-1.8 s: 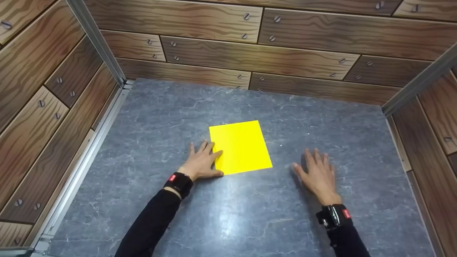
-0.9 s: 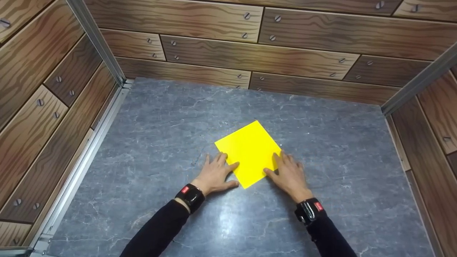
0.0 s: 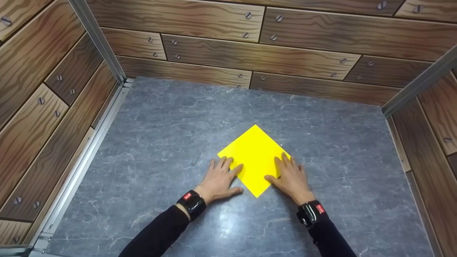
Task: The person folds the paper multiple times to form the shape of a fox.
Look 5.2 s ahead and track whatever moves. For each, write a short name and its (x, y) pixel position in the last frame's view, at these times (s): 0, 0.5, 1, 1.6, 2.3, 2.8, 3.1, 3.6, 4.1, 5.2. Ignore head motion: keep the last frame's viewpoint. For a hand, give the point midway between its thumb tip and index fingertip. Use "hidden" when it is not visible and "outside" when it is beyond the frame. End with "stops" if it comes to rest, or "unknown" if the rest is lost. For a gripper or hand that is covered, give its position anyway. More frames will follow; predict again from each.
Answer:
yellow sheet of origami paper: (256, 158) (258, 163) (259, 166) (259, 167) (259, 167) (259, 167) (259, 167) (260, 166) (260, 168) (258, 170)

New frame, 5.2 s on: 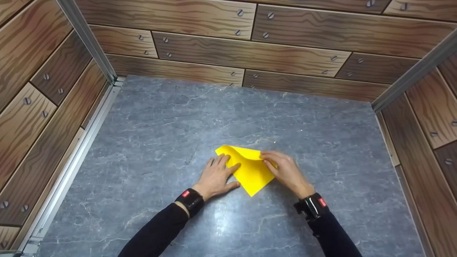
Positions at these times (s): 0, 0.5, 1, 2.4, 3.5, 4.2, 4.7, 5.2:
left hand: (247, 175) (243, 177) (238, 178) (238, 181) unknown
right hand: (267, 162) (266, 173) (265, 182) (264, 188) (263, 190) stops

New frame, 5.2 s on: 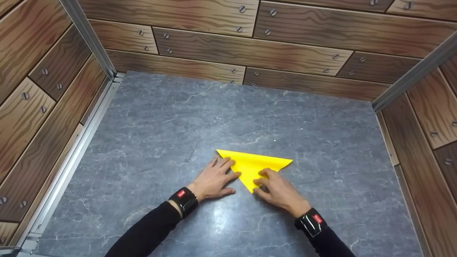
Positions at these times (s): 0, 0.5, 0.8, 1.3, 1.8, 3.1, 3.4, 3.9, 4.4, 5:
right hand: (260, 188) (255, 183) (255, 183) (255, 183) (255, 183) (255, 183) (255, 184) (257, 168) (247, 156) (246, 156)

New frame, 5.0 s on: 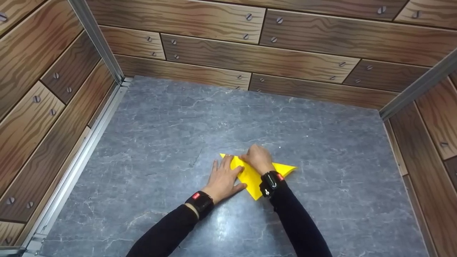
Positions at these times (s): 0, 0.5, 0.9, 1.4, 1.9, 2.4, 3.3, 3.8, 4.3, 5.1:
left hand: (252, 179) (251, 178) (251, 178) (251, 179) (250, 179) (251, 179) (264, 173) (254, 170) (239, 168) (238, 169)
right hand: (250, 163) (258, 163) (268, 165) (282, 168) (297, 171) (306, 172) (270, 165) stops

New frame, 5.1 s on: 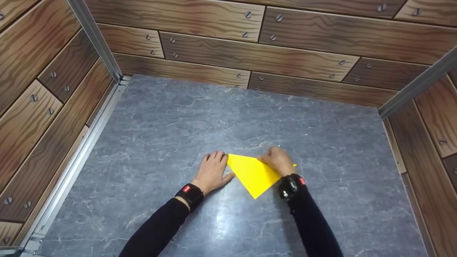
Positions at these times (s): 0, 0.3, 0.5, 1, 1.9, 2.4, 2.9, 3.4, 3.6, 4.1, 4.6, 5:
left hand: (238, 167) (238, 168) (238, 168) (238, 168) (245, 163) (256, 161) (259, 165) (261, 167) (260, 168) (258, 168) stops
right hand: (269, 162) (286, 165) (294, 167) (298, 160) (273, 165) (277, 164) (266, 167) (267, 168) (269, 170) (273, 171) (279, 171) (280, 172)

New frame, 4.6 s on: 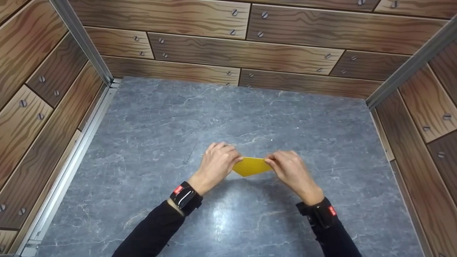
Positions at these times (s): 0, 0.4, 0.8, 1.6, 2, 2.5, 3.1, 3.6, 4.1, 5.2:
left hand: (249, 161) (249, 161) (247, 160) (244, 159) (241, 158) (240, 157) (253, 162) (261, 162) (259, 163) (254, 162)
right hand: (272, 164) (273, 164) (278, 165) (285, 165) (291, 165) (302, 159) (265, 162) (265, 164) (267, 165) (269, 165)

